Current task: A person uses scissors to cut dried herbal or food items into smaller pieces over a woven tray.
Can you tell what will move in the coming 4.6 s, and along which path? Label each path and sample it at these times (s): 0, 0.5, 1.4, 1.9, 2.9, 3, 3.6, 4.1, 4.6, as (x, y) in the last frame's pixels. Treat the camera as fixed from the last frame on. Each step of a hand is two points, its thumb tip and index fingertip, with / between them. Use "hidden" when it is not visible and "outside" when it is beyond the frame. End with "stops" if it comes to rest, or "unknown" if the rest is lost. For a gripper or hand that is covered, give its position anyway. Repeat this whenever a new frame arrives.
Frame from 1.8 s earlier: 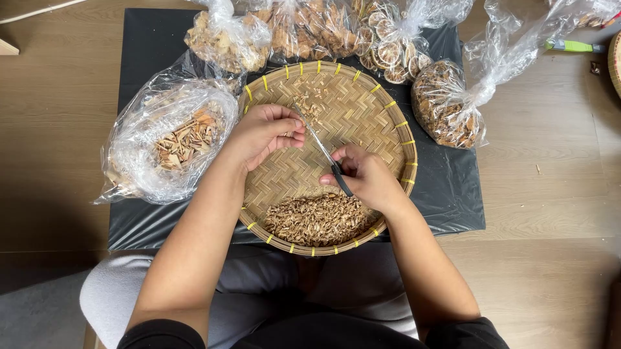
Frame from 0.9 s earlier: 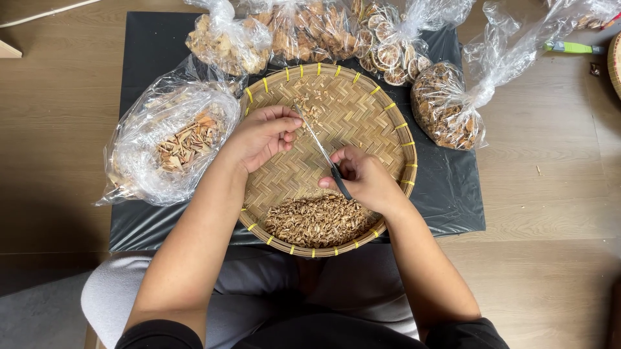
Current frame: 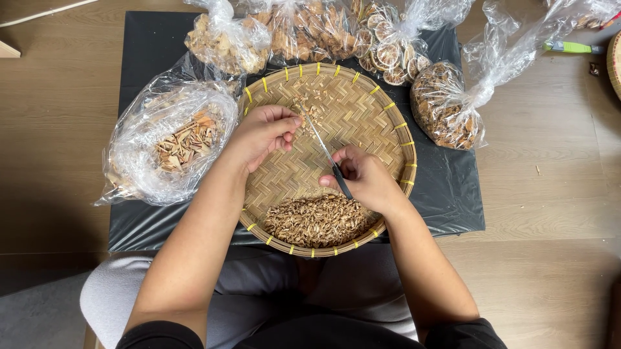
black-handled scissors: (331, 160) (328, 159) (329, 160) (330, 159) (328, 160) (328, 160) (337, 149) (336, 149) (333, 153)
left hand: (298, 124)/(299, 123) (300, 133)/(301, 128) (301, 126)/(300, 125) (300, 125)/(301, 125) (300, 127)/(301, 127) (300, 128)/(300, 127) (295, 117)/(296, 122) (281, 119)/(298, 90) (293, 117)/(289, 105)
right hand: (321, 183)/(333, 164) (321, 184)/(333, 166) (322, 185)/(334, 167) (323, 180)/(334, 164) (322, 184)/(334, 167) (323, 184)/(334, 166) (327, 172)/(339, 157) stops

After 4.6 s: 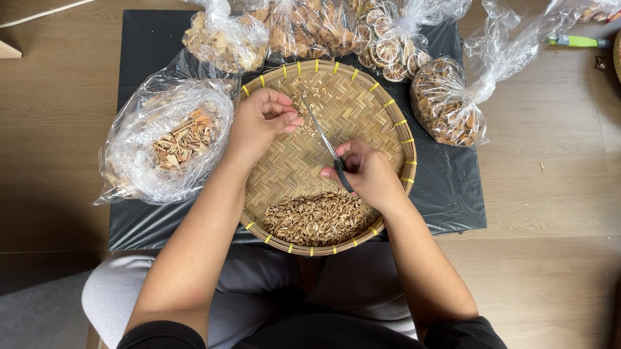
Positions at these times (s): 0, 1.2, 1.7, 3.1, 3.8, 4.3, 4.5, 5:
left hand: (292, 115)/(288, 103) (291, 108)/(288, 96) (291, 110)/(287, 93) (290, 105)/(291, 104) (298, 118)/(288, 113) (300, 120)/(302, 118) (301, 120)/(302, 120) (300, 122)/(300, 123)
right hand: (325, 173)/(337, 155) (319, 177)/(336, 159) (321, 174)/(338, 155) (320, 174)/(339, 154) (319, 176)/(337, 156) (320, 173)/(336, 157) (321, 172)/(336, 158) (319, 176)/(331, 166)

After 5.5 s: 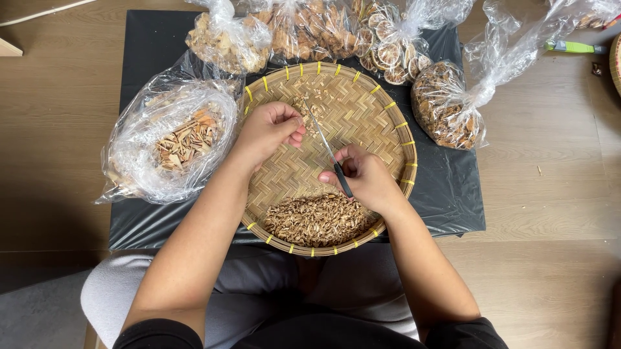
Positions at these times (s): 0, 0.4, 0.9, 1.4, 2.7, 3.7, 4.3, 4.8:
black-handled scissors: (332, 158) (330, 159) (330, 160) (330, 158) (370, 84) stops
left hand: (299, 121)/(301, 121) (303, 123)/(304, 122) (302, 126)/(304, 126) (300, 127)/(303, 127) (338, 167)/(357, 161) (307, 125)/(320, 112) (314, 123)/(322, 114) (307, 127)/(326, 114)
right hand: (322, 177)/(334, 163) (319, 181)/(334, 166) (321, 179)/(332, 167) (322, 178)/(333, 167) (359, 107)/(371, 87) stops

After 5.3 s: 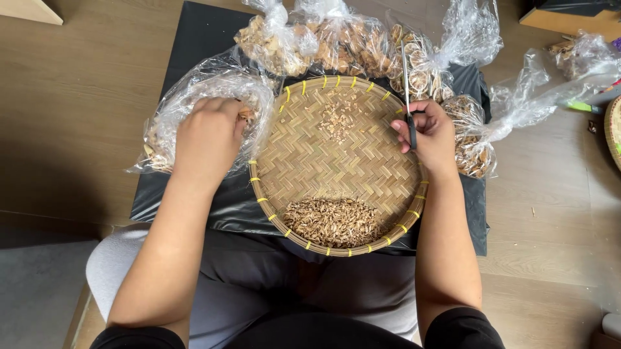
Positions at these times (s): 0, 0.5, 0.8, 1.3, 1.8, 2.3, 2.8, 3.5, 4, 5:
black-handled scissors: (408, 102) (411, 109) (413, 109) (412, 111) (411, 111) (410, 111) (410, 111) (407, 112) (406, 113) (397, 115)
thin dried herb strip: hidden hidden hidden hidden hidden hidden (232, 126) (229, 121) (227, 117) (347, 163)
left hand: (242, 125)/(240, 110) (243, 129)/(241, 109) (234, 122)/(235, 110) (232, 145)/(236, 128) (226, 148)/(234, 118) (227, 144)/(229, 129) (231, 133)/(226, 126) (229, 135)/(232, 125) (231, 121)/(224, 119) (340, 162)/(348, 157)

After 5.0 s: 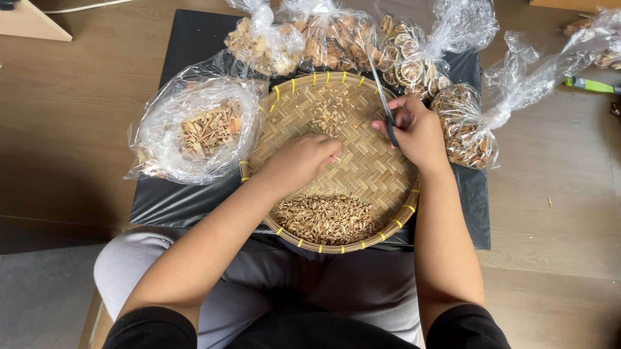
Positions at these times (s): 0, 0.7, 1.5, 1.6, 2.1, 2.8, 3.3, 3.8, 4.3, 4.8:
black-handled scissors: (385, 107) (382, 109) (351, 140) (353, 145) (349, 149) (350, 152) (352, 151) (350, 151) (350, 151) (347, 146)
thin dried herb strip: (336, 158) (339, 143) (326, 123) (326, 121) (328, 125) stops
left hand: (329, 158)/(336, 153) (330, 148)/(332, 144) (319, 130)/(325, 126) (319, 128)/(325, 125) (320, 132)/(324, 129) stops
right hand: (376, 125)/(390, 108) (375, 126)/(387, 109) (342, 164)/(359, 146) (343, 169)/(359, 150) (342, 174)/(356, 154) (344, 172)/(355, 157) (344, 170)/(353, 159) (343, 173)/(353, 157) (342, 169)/(353, 157) (342, 162)/(348, 161)

